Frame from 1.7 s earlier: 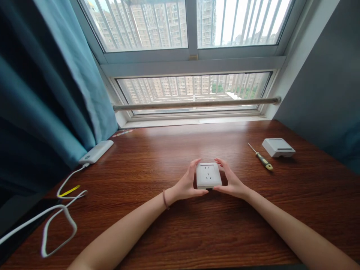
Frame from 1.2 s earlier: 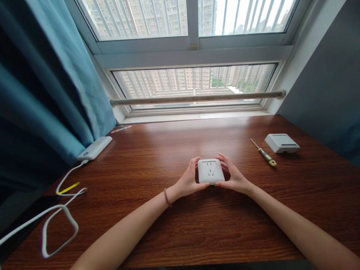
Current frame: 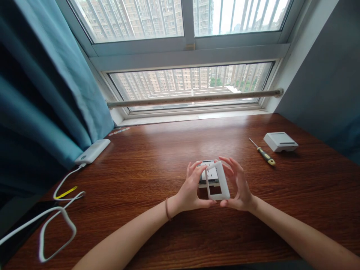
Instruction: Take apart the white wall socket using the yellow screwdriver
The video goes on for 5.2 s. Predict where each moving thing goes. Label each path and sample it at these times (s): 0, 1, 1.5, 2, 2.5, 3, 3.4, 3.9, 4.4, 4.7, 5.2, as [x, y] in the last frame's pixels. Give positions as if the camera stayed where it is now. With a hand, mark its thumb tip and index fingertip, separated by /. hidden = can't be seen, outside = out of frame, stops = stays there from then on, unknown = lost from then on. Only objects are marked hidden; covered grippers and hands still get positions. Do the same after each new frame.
white socket cover frame: [217, 181] [214, 175] [212, 174] [233, 156] [239, 160] stops
yellow and black screwdriver: [264, 154] [264, 154] [264, 154] [264, 154] [264, 154] [264, 154] [264, 154] [261, 150] [261, 150] [261, 148] [259, 142]
left hand: [215, 204]/[209, 168] [200, 180]/[202, 174] [201, 172]/[201, 175] [204, 179]/[202, 166] [207, 184]/[204, 161] stops
right hand: [223, 208]/[231, 160] [217, 191]/[219, 162] [216, 191]/[221, 157] [236, 169]/[237, 141] [244, 171]/[240, 145] [244, 171]/[240, 145] [244, 171]/[239, 147] [255, 148]/[255, 140] [259, 153]/[260, 150] [262, 150]/[260, 143] [256, 146]/[256, 135]

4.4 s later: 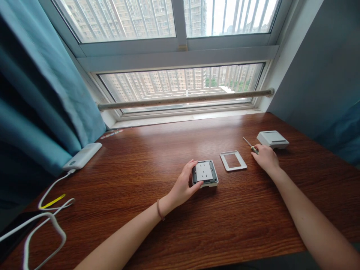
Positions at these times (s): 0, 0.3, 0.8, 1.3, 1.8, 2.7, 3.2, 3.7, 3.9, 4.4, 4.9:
yellow and black screwdriver: [254, 149] [255, 147] [252, 142] [222, 144] [204, 152] [201, 155] stops
right hand: [253, 151]/[254, 148] [255, 149]/[253, 142] [249, 145]/[249, 135] [217, 143]/[220, 147] [200, 153]/[207, 159] [204, 158]/[206, 134] [205, 153]/[205, 136] [209, 151]/[205, 136] [205, 153]/[206, 142] [207, 152]/[208, 140] [207, 152]/[206, 138]

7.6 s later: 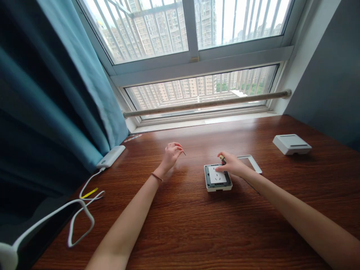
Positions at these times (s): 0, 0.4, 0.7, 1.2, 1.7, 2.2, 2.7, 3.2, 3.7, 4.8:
yellow and black screwdriver: [224, 160] [224, 160] [224, 161] [224, 160] [239, 144] [235, 151] [232, 153] [232, 152] [233, 151] [235, 149]
small metal screw: [184, 154] [176, 153] stops
left hand: [183, 150]/[183, 152] [175, 150]/[175, 152] [173, 151]/[174, 152] [174, 146]/[176, 147] [222, 186]/[215, 160] [220, 186]/[216, 163] [221, 185]/[217, 163] unknown
right hand: [217, 169]/[218, 158] [217, 169]/[217, 158] [216, 169]/[217, 159] [217, 169]/[218, 158] [239, 129]/[237, 135] [233, 139]/[237, 144] [237, 151]/[229, 141] [236, 147]/[230, 137] [237, 146]/[230, 137] [240, 143]/[233, 134]

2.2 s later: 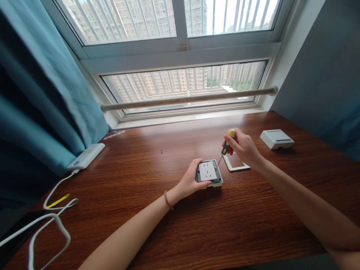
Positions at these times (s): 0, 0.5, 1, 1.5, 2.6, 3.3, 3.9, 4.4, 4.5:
right hand: [224, 136]/[228, 141] [228, 148]/[220, 138] [227, 144]/[221, 133] [229, 143]/[221, 134] [231, 140]/[225, 131] [228, 139]/[225, 131] [226, 140]/[226, 133] [224, 142]/[226, 132] [226, 140]/[225, 130]

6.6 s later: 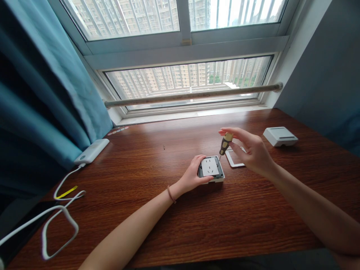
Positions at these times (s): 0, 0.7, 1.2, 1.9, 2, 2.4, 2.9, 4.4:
right hand: [231, 144]/[221, 131] [227, 139]/[229, 133] [227, 138]/[230, 131] [231, 137]/[230, 125] [231, 136]/[228, 127] [231, 137]/[227, 127] [230, 136]/[226, 127] [230, 139]/[229, 129]

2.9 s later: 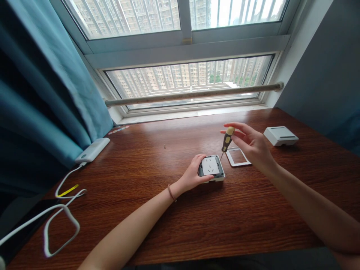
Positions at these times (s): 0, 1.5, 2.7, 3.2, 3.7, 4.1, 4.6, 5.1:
yellow and black screwdriver: [227, 142] [228, 144] [227, 145] [230, 147] [245, 156] [249, 178] [247, 180] [247, 181]
left hand: [214, 178]/[210, 157] [214, 178]/[210, 156] [214, 178]/[210, 156] [214, 178]/[210, 157] [214, 178]/[210, 157] [214, 178]/[209, 157] [214, 178]/[209, 156] [221, 167]/[219, 167]
right hand: [230, 136]/[227, 126] [230, 139]/[229, 128] [225, 142]/[229, 130] [224, 143]/[229, 133] [231, 142]/[228, 135] [229, 166]/[221, 164] stops

